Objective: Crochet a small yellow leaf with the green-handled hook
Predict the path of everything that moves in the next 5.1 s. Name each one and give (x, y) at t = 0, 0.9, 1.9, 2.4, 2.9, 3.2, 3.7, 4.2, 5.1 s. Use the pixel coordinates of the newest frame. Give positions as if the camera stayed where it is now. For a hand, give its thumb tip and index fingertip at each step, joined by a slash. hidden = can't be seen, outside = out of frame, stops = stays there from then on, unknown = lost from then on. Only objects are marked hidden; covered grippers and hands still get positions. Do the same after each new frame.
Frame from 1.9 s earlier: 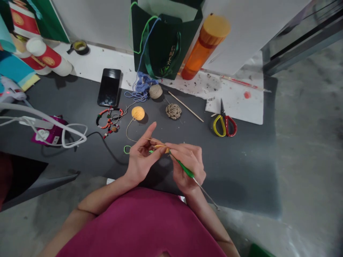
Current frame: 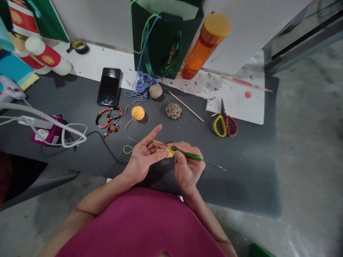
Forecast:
green-handled crochet hook: (190, 156) (190, 155) (194, 153) (185, 146) (191, 153) (198, 158) (203, 166) (195, 149) (196, 143)
left hand: (169, 153)/(162, 126) (170, 151)/(160, 122) (168, 151)/(162, 125) (171, 151)/(160, 122) (168, 148)/(153, 118) (166, 146)/(151, 118) (165, 144)/(156, 121) (170, 149)/(156, 122) (168, 150)/(153, 122)
right hand: (174, 151)/(175, 150) (174, 151)/(176, 150) (179, 151)/(181, 149) (178, 146)/(176, 146) (180, 150)/(180, 149) (185, 155)/(184, 153) (187, 160)/(189, 156) (188, 147)/(184, 146) (190, 143)/(186, 144)

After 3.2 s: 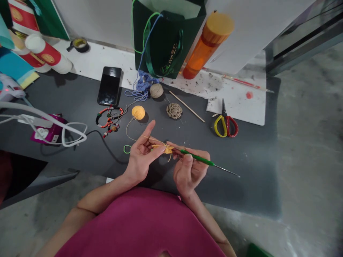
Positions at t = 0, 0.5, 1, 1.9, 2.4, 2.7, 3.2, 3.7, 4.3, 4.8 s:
green-handled crochet hook: (199, 158) (203, 167) (195, 150) (197, 143) (196, 148) (192, 143) (188, 145) (186, 146) (195, 144) (206, 152)
small yellow crocheted leaf: (168, 150) (168, 149) (172, 152) (171, 152) (170, 152) (171, 152) (168, 151) (170, 157) stops
left hand: (166, 147)/(152, 118) (165, 144)/(157, 121) (170, 150)/(156, 122) (168, 150)/(154, 122) (169, 152)/(149, 117) (169, 151)/(150, 119) (170, 153)/(152, 122) (170, 157)/(161, 127) (168, 154)/(150, 120) (167, 154)/(148, 116)
right hand: (185, 155)/(184, 153) (188, 160)/(189, 157) (189, 148)/(185, 147) (190, 143)/(186, 144) (184, 144)/(182, 145) (186, 141)/(181, 142) (180, 144)/(177, 145) (182, 147)/(178, 148) (192, 145)/(186, 147) (193, 152)/(189, 151)

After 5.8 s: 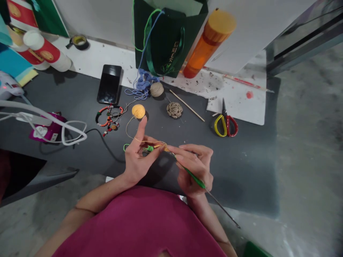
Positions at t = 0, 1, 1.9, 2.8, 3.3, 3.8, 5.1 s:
green-handled crochet hook: (195, 178) (206, 159) (204, 149) (200, 146) (203, 148) (195, 151) (200, 147)
small yellow crocheted leaf: (165, 148) (166, 152) (169, 159) (170, 160) (170, 160) (168, 158) (173, 155)
left hand: (165, 146)/(145, 114) (166, 150)/(151, 121) (167, 155)/(162, 126) (167, 156)/(167, 128) (167, 156)/(165, 127) (170, 155)/(159, 121) (170, 156)/(151, 120)
right hand: (176, 161)/(174, 159) (191, 157)/(190, 154) (194, 149)/(189, 148) (192, 148)/(188, 148) (194, 147)/(190, 149) (189, 151)/(184, 151) (196, 148)/(189, 148)

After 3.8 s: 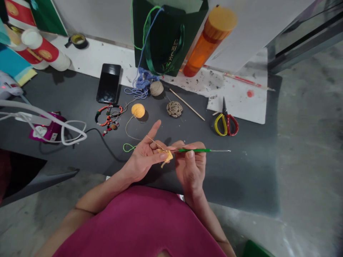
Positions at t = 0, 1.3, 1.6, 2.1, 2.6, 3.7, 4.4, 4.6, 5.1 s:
green-handled crochet hook: (195, 151) (200, 147) (201, 152) (195, 158) (191, 146) (207, 151) (210, 153) (211, 155) (196, 182)
small yellow crocheted leaf: (168, 157) (173, 155) (171, 154) (174, 154) (174, 155) (172, 160) (171, 160) (171, 160) (165, 154)
left hand: (170, 155)/(159, 120) (170, 155)/(151, 119) (168, 154)/(145, 116) (171, 157)/(150, 118) (170, 155)/(154, 119) (168, 160)/(152, 119) (168, 159)/(155, 120) (168, 158)/(153, 119) (165, 152)/(149, 120)
right hand: (189, 151)/(184, 150) (196, 148)/(189, 148) (191, 151)/(187, 150) (185, 153)/(186, 152) (191, 146)/(185, 146) (200, 153)/(194, 153) (200, 154)/(193, 154) (199, 156)/(194, 155) (178, 167)/(174, 163)

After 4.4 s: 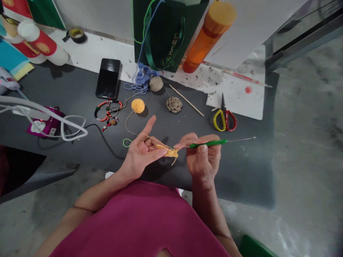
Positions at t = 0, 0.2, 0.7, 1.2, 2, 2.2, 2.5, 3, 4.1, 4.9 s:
green-handled crochet hook: (210, 143) (211, 146) (196, 172) (184, 172) (206, 150) (201, 143) (207, 151) (206, 149) (197, 150) (192, 152)
small yellow crocheted leaf: (171, 153) (171, 153) (166, 146) (166, 147) (166, 149) (168, 152) (168, 153) (168, 157) (172, 152) (172, 150)
left hand: (169, 151)/(155, 114) (168, 150)/(153, 113) (166, 145)/(150, 114) (167, 144)/(151, 114) (166, 146)/(153, 120) (167, 147)/(156, 120) (168, 150)/(157, 118) (167, 153)/(170, 127) (170, 154)/(169, 124) (173, 149)/(169, 124)
right hand: (200, 145)/(194, 146) (199, 147)/(195, 146) (178, 159)/(175, 154) (169, 155)/(168, 152) (192, 149)/(189, 147) (194, 144)/(189, 144) (193, 150)/(192, 148) (194, 150)/(192, 150) (188, 149)/(186, 148) (178, 148)/(182, 149)

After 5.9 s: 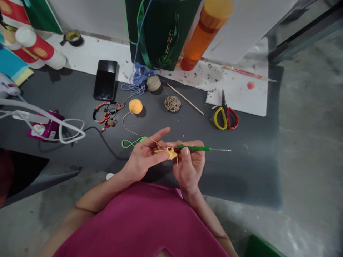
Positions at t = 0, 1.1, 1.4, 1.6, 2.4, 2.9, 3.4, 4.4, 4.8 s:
green-handled crochet hook: (194, 148) (203, 148) (198, 144) (192, 148) (200, 149) (201, 146) (192, 156) (196, 142) (186, 146)
small yellow crocheted leaf: (171, 153) (167, 152) (166, 156) (168, 155) (166, 154) (164, 154) (167, 155) (164, 156) (164, 157)
left hand: (170, 155)/(169, 130) (166, 148)/(167, 133) (166, 150)/(169, 136) (169, 152)/(168, 133) (169, 149)/(164, 125) (166, 149)/(166, 130) (170, 150)/(164, 126) (168, 150)/(170, 135) (170, 153)/(175, 138)
right hand: (183, 148)/(183, 148) (191, 146)/(190, 146) (190, 143)/(185, 145) (182, 148)/(182, 148) (188, 147)/(188, 147) (191, 143)/(188, 146) (174, 152)/(175, 149) (190, 143)/(184, 144) (183, 146)/(178, 148)

